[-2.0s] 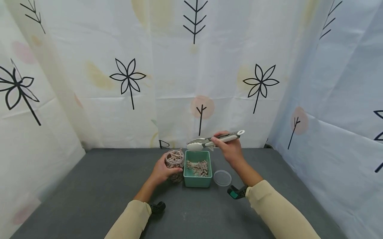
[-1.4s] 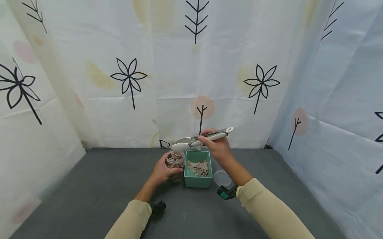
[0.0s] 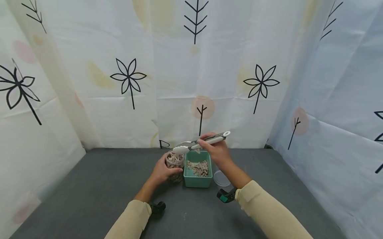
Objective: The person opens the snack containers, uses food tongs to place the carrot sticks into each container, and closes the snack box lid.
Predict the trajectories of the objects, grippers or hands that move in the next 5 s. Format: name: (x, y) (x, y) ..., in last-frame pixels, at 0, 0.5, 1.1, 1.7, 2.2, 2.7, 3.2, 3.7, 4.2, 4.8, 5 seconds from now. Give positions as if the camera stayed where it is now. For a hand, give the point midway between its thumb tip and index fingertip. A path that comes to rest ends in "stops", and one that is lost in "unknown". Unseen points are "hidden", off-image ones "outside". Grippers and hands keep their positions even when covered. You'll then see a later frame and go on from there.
white-tipped metal food tongs: (201, 143) (199, 144) (203, 141) (200, 143) (200, 143) (196, 145) (212, 141) (213, 154) stops
right hand: (198, 140) (197, 142) (200, 138) (197, 141) (196, 140) (193, 144) (210, 139) (210, 152) stops

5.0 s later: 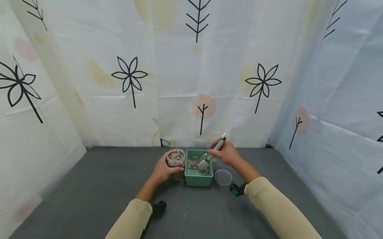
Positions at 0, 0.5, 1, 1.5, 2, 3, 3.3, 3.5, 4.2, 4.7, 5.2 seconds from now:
white-tipped metal food tongs: (212, 152) (215, 152) (214, 149) (213, 151) (210, 158) (214, 154) (216, 148) (216, 143) (199, 141) (202, 139) (200, 142)
right hand: (209, 151) (211, 150) (212, 147) (211, 148) (209, 156) (210, 152) (213, 146) (213, 141) (196, 139) (200, 137) (195, 141)

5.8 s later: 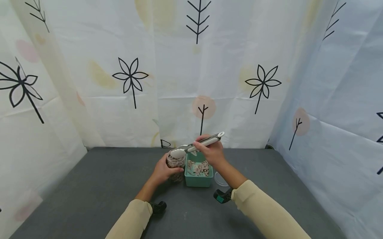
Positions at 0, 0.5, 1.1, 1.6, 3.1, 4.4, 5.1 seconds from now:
white-tipped metal food tongs: (197, 144) (198, 141) (195, 148) (203, 142) (197, 148) (225, 142) (240, 149)
right hand: (193, 143) (196, 139) (191, 147) (201, 139) (193, 148) (225, 139) (241, 146)

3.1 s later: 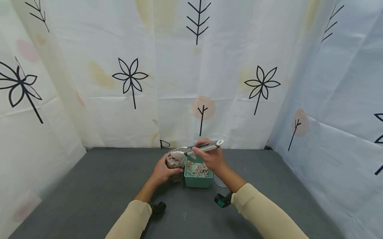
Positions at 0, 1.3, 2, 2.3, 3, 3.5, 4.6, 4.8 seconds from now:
white-tipped metal food tongs: (197, 149) (224, 142) (239, 149) (242, 152) (246, 159) (246, 170) stops
right hand: (193, 148) (225, 139) (240, 146) (244, 149) (252, 158) (257, 174) (254, 170) (247, 166)

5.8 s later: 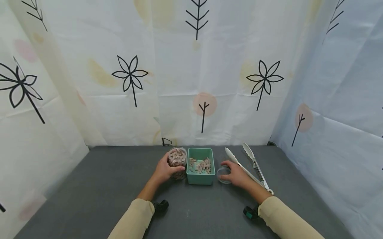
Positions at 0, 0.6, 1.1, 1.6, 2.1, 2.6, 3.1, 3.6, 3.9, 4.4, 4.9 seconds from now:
clear round plastic lid: (225, 175) (225, 171) (223, 152) (213, 141) (198, 147) (180, 154) (177, 155) stops
right hand: (219, 172) (220, 171) (217, 153) (206, 141) (191, 149) (178, 157) (174, 160) stops

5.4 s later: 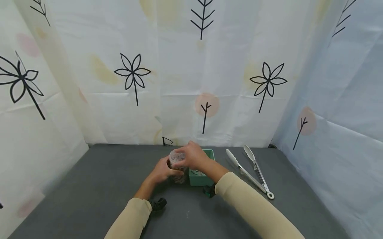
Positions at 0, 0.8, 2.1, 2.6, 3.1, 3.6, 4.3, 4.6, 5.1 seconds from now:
right hand: (172, 160) (174, 160) (173, 158) (172, 160) (172, 159) (174, 156) (179, 159) (181, 158) (178, 155)

